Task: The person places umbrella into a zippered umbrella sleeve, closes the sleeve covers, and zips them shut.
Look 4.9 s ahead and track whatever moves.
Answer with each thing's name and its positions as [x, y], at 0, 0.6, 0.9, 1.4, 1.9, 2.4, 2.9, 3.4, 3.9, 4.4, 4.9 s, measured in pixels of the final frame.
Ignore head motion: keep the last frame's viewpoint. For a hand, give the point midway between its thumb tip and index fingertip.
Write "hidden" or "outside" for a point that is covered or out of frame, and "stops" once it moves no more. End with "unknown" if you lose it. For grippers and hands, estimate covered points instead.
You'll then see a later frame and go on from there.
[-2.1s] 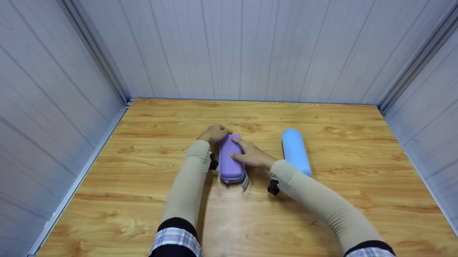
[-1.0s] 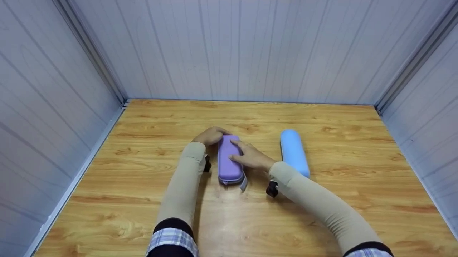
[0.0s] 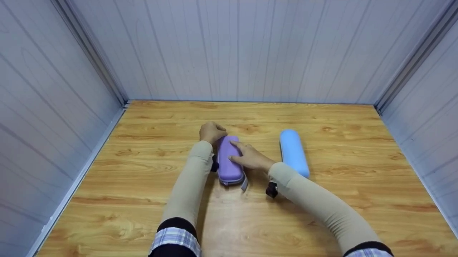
left hand: [224, 131] [221, 132] [222, 134] [221, 135] [221, 134] [218, 137] [217, 140] [215, 144] [216, 144] [216, 144] [215, 151]

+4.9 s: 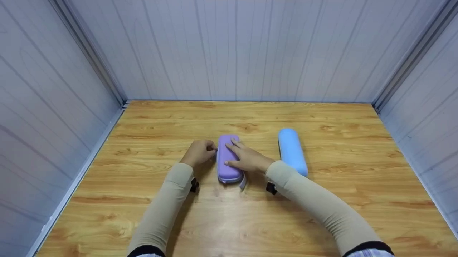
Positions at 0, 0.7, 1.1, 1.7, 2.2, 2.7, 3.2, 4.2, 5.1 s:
left hand: [214, 150] [213, 157] [214, 160] [216, 154] [217, 158] [216, 167] [215, 171] [222, 174] [223, 166]

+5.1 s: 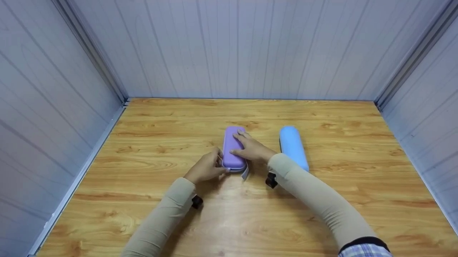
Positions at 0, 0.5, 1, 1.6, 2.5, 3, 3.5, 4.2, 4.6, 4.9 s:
left hand: [223, 164] [224, 162] [223, 160] [225, 163] [223, 162] [219, 165] [223, 170] [232, 173] [227, 161] [227, 145]

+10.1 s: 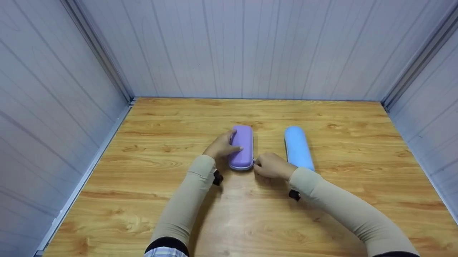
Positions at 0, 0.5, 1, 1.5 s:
right hand: [255, 170] [256, 166] [259, 161] unknown

